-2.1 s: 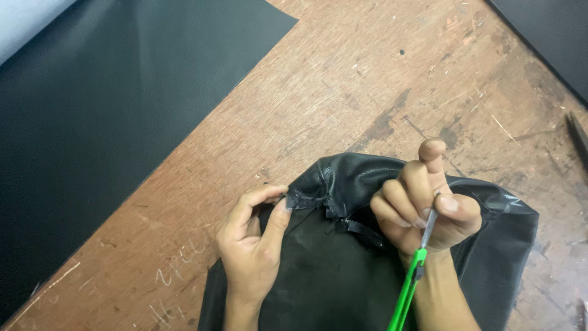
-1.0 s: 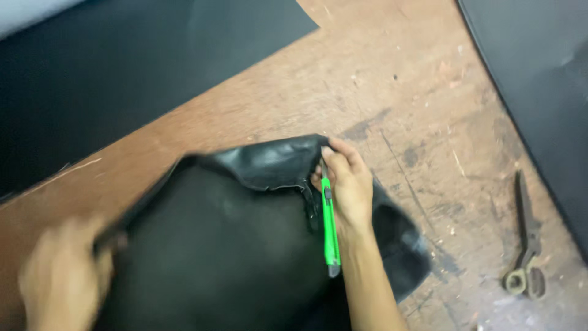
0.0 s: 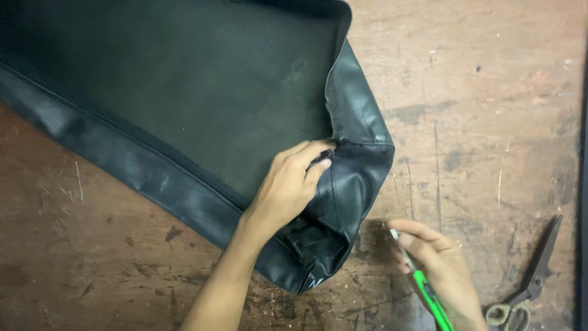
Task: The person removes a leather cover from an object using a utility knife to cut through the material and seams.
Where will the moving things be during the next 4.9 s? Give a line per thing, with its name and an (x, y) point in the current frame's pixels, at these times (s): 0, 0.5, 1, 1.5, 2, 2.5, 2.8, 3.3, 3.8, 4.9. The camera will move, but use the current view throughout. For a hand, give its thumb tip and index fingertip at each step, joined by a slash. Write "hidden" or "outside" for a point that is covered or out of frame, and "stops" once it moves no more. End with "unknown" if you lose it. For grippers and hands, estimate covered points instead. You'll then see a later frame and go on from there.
green utility knife: (428, 294) (358, 207) (361, 208) (355, 197) (354, 198) (355, 196) (349, 199) (361, 193) (368, 195) (359, 186)
black leather cover: (202, 97) (176, 94) (167, 115) (171, 110) (180, 109) (170, 111) (172, 111) (179, 110) (179, 113) (186, 117)
left hand: (327, 162)/(331, 145) (305, 173)/(308, 159) (307, 168)/(305, 159) (306, 173)/(304, 160) (305, 202)/(310, 199) (301, 197)/(311, 174) (304, 178)/(306, 168) (300, 180)/(302, 174) (295, 180)/(297, 172) (298, 184)/(299, 178)
right hand: (403, 240)/(391, 228) (333, 165)/(329, 155) (346, 161)/(340, 151) (338, 160)/(330, 148) (339, 160)/(331, 152) (336, 162)/(326, 153) (327, 169)/(320, 159) (323, 163)/(315, 157) (331, 170)/(320, 166) (324, 170)/(315, 162)

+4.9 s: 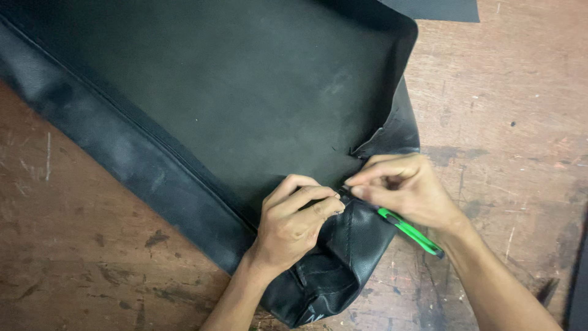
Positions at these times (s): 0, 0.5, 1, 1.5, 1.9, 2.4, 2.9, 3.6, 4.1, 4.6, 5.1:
green utility knife: (396, 222) (405, 227) (406, 225) (399, 223) (391, 214) (391, 214) (396, 208) (396, 203) (393, 211) (389, 235) (406, 246)
black leather cover: (219, 103) (225, 109) (219, 110) (221, 103) (213, 94) (199, 90) (187, 83) (208, 90) (241, 122) (238, 135) (243, 135)
left hand: (332, 208)/(341, 202) (329, 208)/(339, 202) (332, 203)/(339, 199) (318, 224)/(323, 219) (351, 219)/(340, 204) (345, 180)/(331, 160) (347, 158)/(344, 160) (344, 211)/(349, 184) (355, 219)/(344, 210) (334, 216)/(313, 195) (326, 222)/(322, 212)
right hand: (358, 195)/(350, 185) (361, 198)/(349, 191) (363, 199)/(352, 191) (362, 190)/(356, 181) (363, 173)/(354, 163) (362, 171)/(357, 154) (362, 169)/(356, 159) (374, 172)/(372, 164) (372, 179)/(355, 156) (354, 201)/(340, 188) (360, 215)/(342, 204)

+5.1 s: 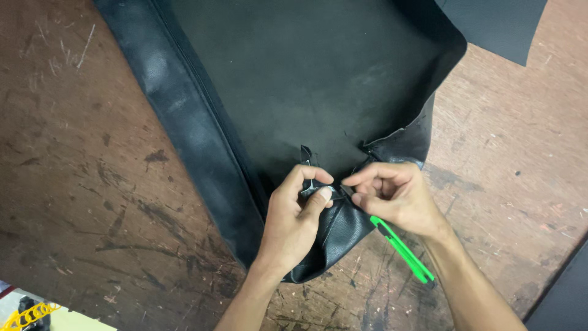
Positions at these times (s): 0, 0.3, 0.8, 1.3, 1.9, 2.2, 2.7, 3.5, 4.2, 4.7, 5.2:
green utility knife: (389, 235) (393, 235) (399, 233) (392, 229) (386, 222) (384, 225) (390, 234) (383, 220) (416, 208) (395, 212) (374, 221)
black leather cover: (285, 87) (284, 86) (283, 82) (287, 80) (289, 82) (280, 76) (294, 74) (296, 75) (312, 59) (298, 64) (311, 60)
left hand: (330, 190)/(329, 181) (328, 189)/(324, 190) (324, 189)/(308, 198) (327, 193)/(306, 205) (315, 198)/(296, 213) (316, 194)/(319, 187) (315, 192)/(317, 188) (325, 214)/(299, 166) (321, 189)/(311, 174) (361, 171)/(334, 170) (345, 161)/(346, 164)
right hand: (359, 198)/(347, 182) (356, 200)/(344, 186) (359, 202)/(346, 185) (353, 202)/(343, 186) (356, 194)/(346, 176) (362, 190)/(352, 171) (363, 199)/(347, 183) (369, 185)/(368, 164) (410, 163)/(408, 149) (393, 161)/(395, 144) (364, 169)/(361, 157)

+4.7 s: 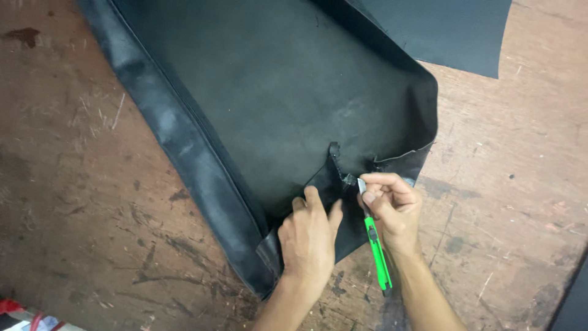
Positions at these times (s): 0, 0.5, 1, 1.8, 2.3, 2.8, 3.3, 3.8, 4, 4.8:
green utility knife: (374, 239) (355, 249) (354, 244) (355, 242) (355, 225) (344, 241) (352, 252) (355, 252) (357, 251) (361, 253)
black leather cover: (271, 115) (282, 110) (284, 108) (283, 115) (290, 109) (290, 112) (292, 112) (294, 109) (294, 110) (301, 115)
left hand: (339, 203)/(315, 203) (320, 195)/(323, 197) (315, 195)/(317, 196) (310, 197)/(314, 199) (290, 201)/(293, 203) (296, 190)/(285, 194) (317, 199)/(309, 207) (309, 208)/(305, 226) (311, 212)/(307, 228) (307, 224)/(305, 237)
right hand: (367, 191)/(366, 175) (342, 200)/(337, 189) (337, 200)/(330, 192) (336, 204)/(327, 193) (346, 194)/(343, 180) (339, 205)/(340, 191) (342, 209)/(341, 196) (335, 213)/(328, 204) (331, 215)/(322, 202) (332, 224)/(321, 210)

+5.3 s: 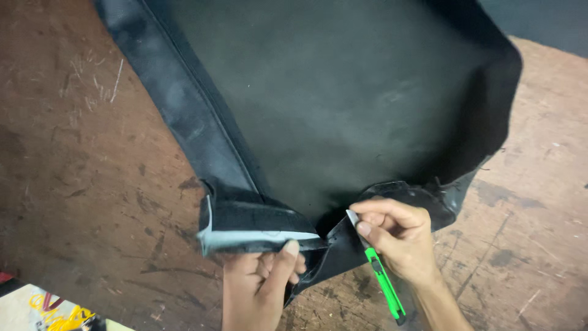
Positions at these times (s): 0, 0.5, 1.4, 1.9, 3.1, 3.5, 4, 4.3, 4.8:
green utility knife: (379, 268) (376, 284) (365, 286) (382, 282) (351, 290) (357, 285) (354, 290) (345, 279) (359, 287)
black leather cover: (320, 110) (331, 110) (333, 112) (316, 112) (330, 111) (340, 110) (339, 114) (343, 115) (348, 115)
left hand: (295, 247)/(299, 247) (304, 238)/(311, 240) (284, 252)/(286, 242) (337, 247)/(310, 238) (306, 241)/(305, 243) (296, 246)/(293, 242) (295, 248)/(291, 243) (298, 252)/(294, 246) (291, 248)/(290, 243)
right hand: (361, 227)/(356, 207) (352, 240)/(349, 223) (342, 245)/(335, 228) (376, 238)/(372, 224) (329, 239)/(323, 231) (332, 235)/(326, 224) (327, 245)/(319, 230) (323, 242)/(318, 225) (330, 248)/(322, 231)

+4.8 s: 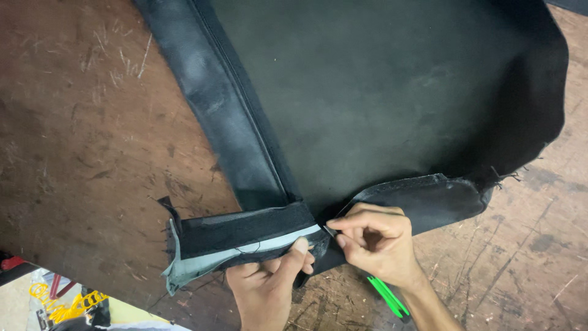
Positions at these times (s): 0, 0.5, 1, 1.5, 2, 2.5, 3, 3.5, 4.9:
green utility knife: (372, 279) (369, 288) (385, 272) (353, 301) (346, 290) (346, 289) (353, 293) (358, 293) (359, 282)
black leather cover: (356, 99) (358, 100) (344, 95) (339, 101) (357, 103) (360, 105) (360, 109) (366, 110) (375, 109)
left hand: (300, 242)/(299, 237) (284, 242)/(283, 240) (338, 258)/(308, 242) (309, 246)/(307, 249) (298, 248)/(296, 245) (303, 248)/(300, 249) (299, 250)/(293, 248) (300, 251)/(294, 245) (284, 254)/(280, 244)
right hand: (340, 239)/(332, 223) (343, 249)/(335, 229) (381, 234)/(374, 219) (338, 255)/(336, 239) (327, 245)/(322, 237) (326, 247)/(318, 237) (330, 248)/(321, 239) (333, 255)/(323, 241) (335, 245)/(331, 228)

